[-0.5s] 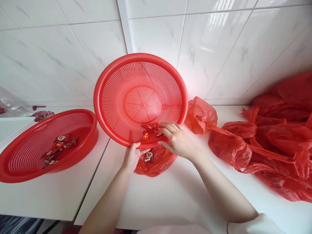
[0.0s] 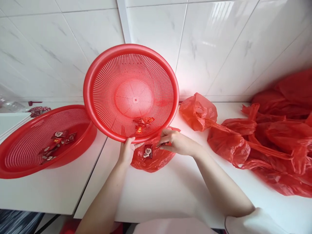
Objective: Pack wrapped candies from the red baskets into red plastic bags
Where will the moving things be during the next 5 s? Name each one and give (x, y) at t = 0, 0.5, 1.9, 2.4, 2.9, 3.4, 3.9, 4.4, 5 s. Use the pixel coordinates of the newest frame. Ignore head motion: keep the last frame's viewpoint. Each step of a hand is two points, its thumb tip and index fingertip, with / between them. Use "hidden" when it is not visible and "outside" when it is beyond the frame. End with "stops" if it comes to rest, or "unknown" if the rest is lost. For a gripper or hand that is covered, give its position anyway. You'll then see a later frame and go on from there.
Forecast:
red mesh basket with white sticker: (132, 94) (147, 100) (161, 101) (164, 105) (164, 105) (164, 105) (165, 106) (160, 104) (156, 105)
long red candy packet: (141, 122) (141, 122) (158, 128) (166, 122) (169, 120) (168, 119) (169, 123) (166, 127) hidden
dark candy with white logo: hidden hidden hidden hidden hidden (160, 121) (161, 127) (158, 127) hidden
left hand: (135, 136)/(134, 128) (143, 140)/(145, 135) (148, 143)/(151, 139) (148, 144)/(151, 139) (148, 144)/(150, 139) (148, 144)/(150, 140) (148, 144)/(150, 140) (146, 143)/(149, 142) (146, 142)/(149, 138)
right hand: (161, 147)/(157, 149) (151, 148)/(147, 138) (160, 134)/(156, 128) (168, 120)/(165, 119) (164, 123)/(165, 121) (164, 123)/(164, 122) (162, 128)/(162, 122) (167, 121)/(163, 123) (154, 137)/(152, 133)

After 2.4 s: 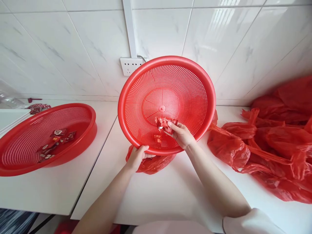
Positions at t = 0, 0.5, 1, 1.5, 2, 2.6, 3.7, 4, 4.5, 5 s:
red mesh basket with white sticker: (166, 106) (166, 106) (166, 107) (167, 108) (162, 106) (159, 106) (141, 97) (120, 91) (145, 99) (147, 104)
long red candy packet: (167, 124) (171, 122) (169, 120) (170, 124) (167, 129) hidden (172, 140) (164, 152) hidden hidden
dark candy with white logo: hidden hidden (162, 122) (162, 128) (160, 128) hidden (155, 153) (155, 153) hidden hidden
small red and gold candy: hidden hidden hidden hidden hidden hidden (142, 131) (142, 131) (142, 131) (152, 141)
left hand: (149, 145)/(151, 140) (149, 145)/(151, 141) (149, 145)/(151, 141) (149, 145)/(150, 141) (147, 144)/(150, 143) (146, 143)/(149, 139) (133, 137)/(133, 131) (125, 135)/(123, 126) (138, 140)/(139, 135) (136, 138)/(138, 135)
right hand: (169, 122)/(167, 121) (166, 125)/(166, 122) (166, 125)/(165, 123) (164, 129)/(163, 123) (169, 123)/(165, 125) (156, 138)/(153, 134) (169, 123)/(167, 134) (155, 137)/(158, 144) (157, 138)/(155, 132) (155, 145)/(148, 141)

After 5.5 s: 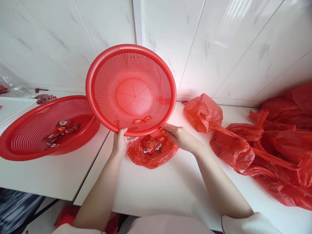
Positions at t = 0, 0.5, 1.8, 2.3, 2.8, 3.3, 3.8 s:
red mesh basket with white sticker: (131, 91) (142, 93) (138, 93) (164, 96) (143, 93) (130, 88) (145, 83)
small red and gold candy: (137, 121) (137, 121) (159, 137) (162, 142) (165, 147) hidden hidden
small red and gold candy: (147, 119) (147, 119) (147, 119) (153, 125) (160, 132) (155, 143) hidden
left hand: (128, 128)/(129, 124) (133, 130)/(133, 126) (135, 132)/(134, 129) (144, 136)/(146, 134) (135, 131)/(134, 127) (131, 129)/(127, 121) (118, 127)/(122, 116)
right hand: (169, 133)/(159, 128) (169, 133)/(161, 133) (162, 135)/(161, 132) (160, 135)/(161, 124) (160, 134)/(155, 130) (159, 142)/(155, 140) (171, 127)/(176, 119)

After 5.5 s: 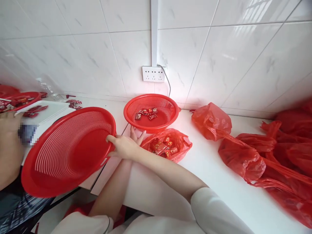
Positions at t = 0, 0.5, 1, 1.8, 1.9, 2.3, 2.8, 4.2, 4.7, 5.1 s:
red mesh basket with white sticker: (71, 151) (84, 128) (77, 124) stops
red plastic bag: (166, 146) (166, 146) (166, 146) (174, 141) (177, 145) (177, 144) (185, 142) (175, 139) (174, 137) (173, 137)
right hand: (105, 155)/(108, 142) (100, 141)/(106, 127) (151, 138)/(149, 136) (210, 116)/(204, 109) (198, 120)/(188, 114) (183, 122)/(182, 113) (209, 114)/(200, 109) (176, 125)/(166, 121) (171, 143)/(173, 144) (175, 129)/(172, 126)

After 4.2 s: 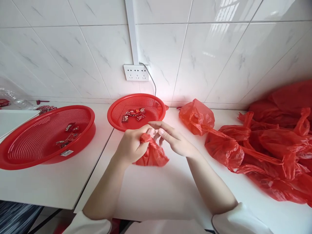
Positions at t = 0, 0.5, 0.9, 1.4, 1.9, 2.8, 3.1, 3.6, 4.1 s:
red plastic bag: (153, 153) (151, 151) (146, 156) (175, 142) (179, 148) (248, 124) (255, 127) stops
red plastic bag: (196, 117) (196, 117) (196, 117) (196, 117) (196, 117) (196, 117) (196, 117) (205, 119) (182, 147)
left hand: (153, 131)/(156, 138) (144, 125)/(154, 125) (155, 131)/(163, 124) (134, 121)/(136, 132) (153, 129)/(150, 140) (148, 129)/(148, 131) (148, 130)/(147, 132) (150, 130)/(151, 129) (175, 154)/(189, 140)
right hand: (160, 130)/(150, 125) (157, 148)/(160, 149) (160, 133)/(158, 130) (191, 115)/(197, 122) (185, 136)/(178, 134) (239, 121)/(240, 119) (206, 114)/(203, 117) (222, 113)/(222, 111) (209, 145)/(216, 142)

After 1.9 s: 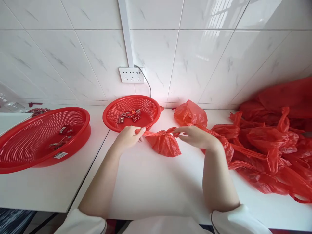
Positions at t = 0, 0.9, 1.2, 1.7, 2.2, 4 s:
red plastic bag: (165, 143) (232, 122) stops
red plastic bag: (191, 115) (191, 115) (191, 115) (187, 118) (170, 144) (154, 165)
left hand: (147, 129)/(144, 140) (142, 129)/(142, 131) (142, 130)/(141, 132) (143, 129)/(145, 129) (168, 152)/(181, 138) (145, 168)/(154, 169)
right hand: (178, 135)/(171, 133) (229, 120)/(229, 119) (198, 114)/(196, 117) (208, 112)/(209, 111) (196, 141)/(201, 139) (167, 157)/(166, 162)

